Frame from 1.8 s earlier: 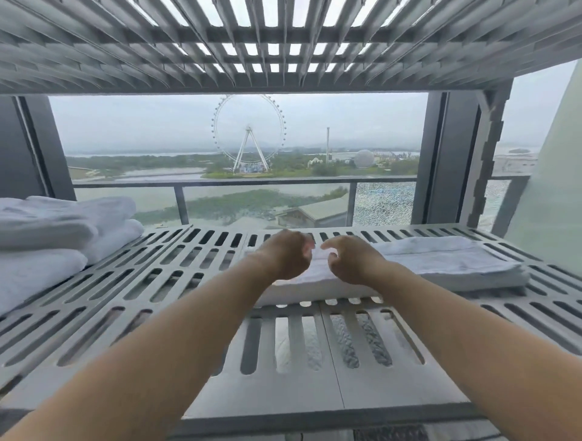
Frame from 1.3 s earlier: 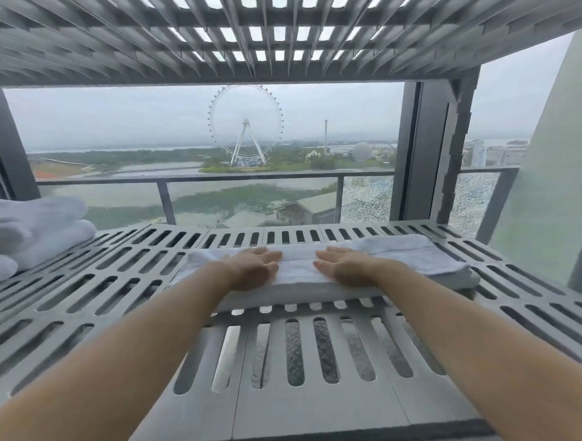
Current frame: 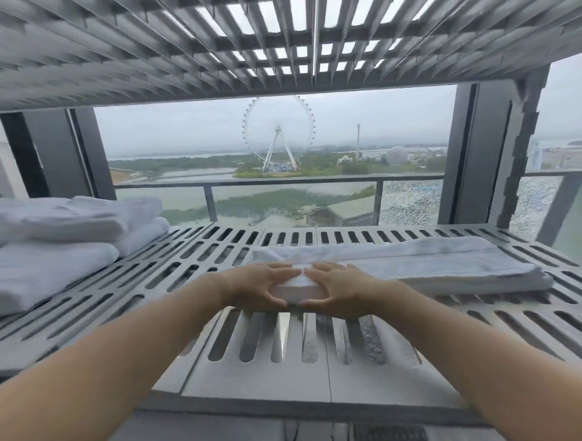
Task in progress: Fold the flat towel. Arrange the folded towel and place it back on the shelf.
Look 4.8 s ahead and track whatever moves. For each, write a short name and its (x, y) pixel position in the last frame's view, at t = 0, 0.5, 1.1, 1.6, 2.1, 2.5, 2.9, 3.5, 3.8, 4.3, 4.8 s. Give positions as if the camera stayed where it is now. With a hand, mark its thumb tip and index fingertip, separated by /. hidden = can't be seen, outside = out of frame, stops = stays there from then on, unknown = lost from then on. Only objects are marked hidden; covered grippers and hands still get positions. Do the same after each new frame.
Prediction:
white towel: (396, 268) (372, 268) (369, 265) (410, 259) (455, 248) (475, 253) (466, 253) (457, 257) (466, 257) (456, 258) (448, 259)
left hand: (291, 305)/(303, 266) (257, 270)/(263, 251) (263, 267)/(262, 265) (364, 193)/(356, 174) (491, 242)/(490, 206) (450, 256)/(466, 211) (407, 245)/(403, 219) (398, 254)/(400, 232) (395, 261)/(379, 231) (392, 262)/(390, 241) (381, 264)/(389, 237)
right hand: (298, 303)/(303, 267) (273, 274)/(281, 274) (278, 282)/(280, 271) (412, 268)/(414, 279) (496, 267)/(496, 253) (473, 244)/(471, 213) (478, 259)/(480, 238) (455, 257)/(457, 259) (411, 267)/(428, 245) (451, 268)/(444, 267) (449, 261)/(439, 255)

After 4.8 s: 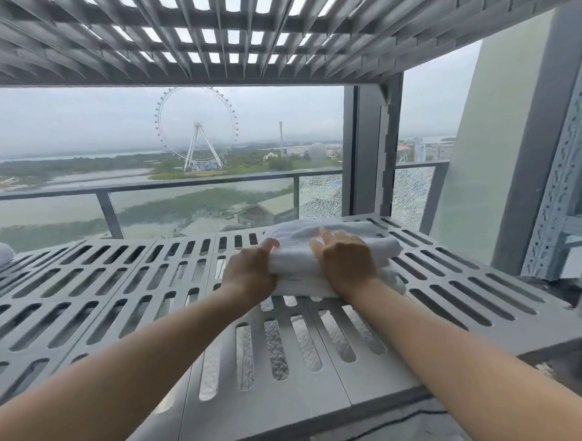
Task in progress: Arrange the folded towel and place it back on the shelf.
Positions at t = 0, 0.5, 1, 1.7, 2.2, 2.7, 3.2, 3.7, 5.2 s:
white towel: (323, 256) (317, 257) (319, 265) (317, 266) (325, 262) (317, 261) (322, 263) (337, 257) (337, 245)
left hand: (268, 268)/(277, 239) (275, 277)/(285, 244) (296, 237)/(306, 240) (298, 239)/(303, 231) (359, 280)/(354, 247) (377, 263)/(370, 245) (382, 278)/(370, 241) (346, 274)/(342, 259) (351, 279)/(339, 257)
right hand: (330, 256)/(323, 252) (345, 244)/(338, 241) (321, 230)/(307, 227) (338, 235)/(326, 233) (391, 226)/(362, 223) (377, 239)/(365, 227) (366, 234)/(362, 233) (371, 253)/(362, 242) (363, 266)/(336, 248)

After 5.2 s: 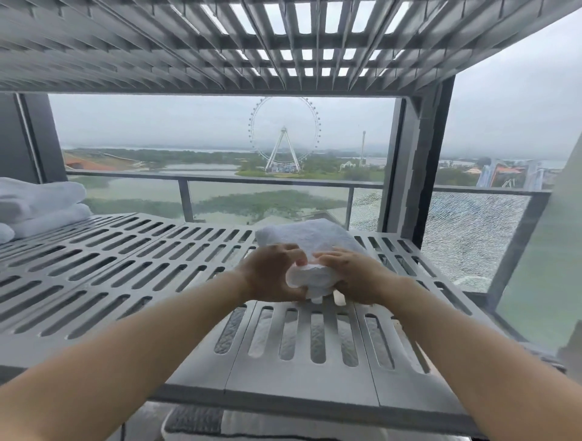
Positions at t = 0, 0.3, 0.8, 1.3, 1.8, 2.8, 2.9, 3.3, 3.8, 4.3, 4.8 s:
white towel: (307, 253) (318, 258) (318, 250) (303, 255) (299, 254) (284, 252) (284, 250) (302, 262) (297, 260) (290, 260) (299, 267)
left hand: (307, 287)/(305, 264) (283, 268)/(298, 243) (279, 258)/(289, 234) (246, 262)/(269, 249) (252, 270)/(268, 249) (291, 294)/(290, 267) (295, 303)/(296, 268) (275, 275)/(285, 257) (246, 265)/(281, 252) (246, 274)/(271, 256) (296, 247)/(302, 236)
right hand: (333, 280)/(311, 256) (344, 253)/(317, 255) (311, 268)/(307, 241) (317, 270)/(310, 245) (283, 284)/(276, 247) (290, 305)/(288, 271) (298, 305)/(298, 270) (330, 274)/(318, 257) (336, 272)/(342, 242) (347, 280)/(339, 259) (301, 244)/(300, 234)

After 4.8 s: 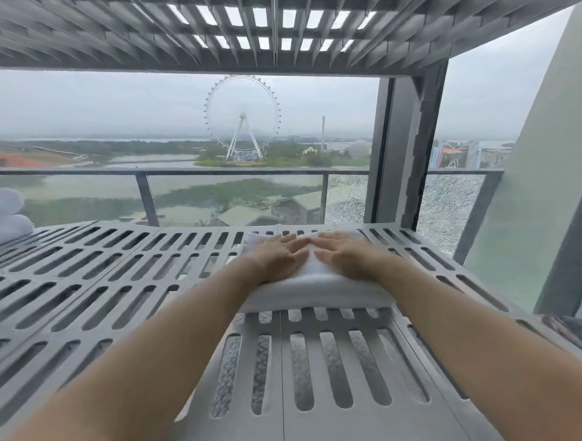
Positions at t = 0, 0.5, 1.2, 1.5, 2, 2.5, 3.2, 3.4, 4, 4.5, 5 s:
white towel: (311, 275) (311, 275) (295, 261) (287, 261) (246, 281) outside outside outside outside outside outside
left hand: (308, 251)/(310, 237) (303, 251)/(306, 241) (260, 271)/(287, 248) (267, 283)/(287, 234) (189, 314)/(214, 273) outside outside outside outside outside outside
right hand: (314, 248)/(308, 235) (327, 238)/(321, 233) (336, 289)/(318, 250) (326, 281)/(322, 256) (293, 295)/(275, 265) outside outside outside outside outside outside

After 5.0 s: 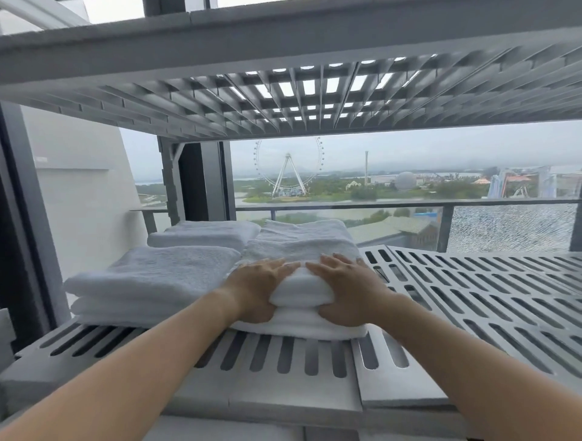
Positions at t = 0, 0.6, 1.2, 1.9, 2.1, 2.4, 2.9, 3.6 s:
white towel: (300, 283) (303, 284) (303, 284) (310, 281) (307, 280) (305, 267) (306, 279) (306, 279)
left hand: (275, 300)/(300, 260) (297, 261)/(300, 248) (309, 282)/(312, 264) (318, 303)/(316, 260) (284, 306)/(307, 263) (267, 275)/(302, 249) (293, 257)/(304, 263) (294, 257)/(287, 248)
right hand: (315, 304)/(305, 260) (305, 260)/(299, 250) (309, 272)/(305, 262) (328, 290)/(319, 261) (325, 299)/(312, 262) (332, 285)/(319, 248) (312, 251)/(309, 245) (310, 250)/(304, 247)

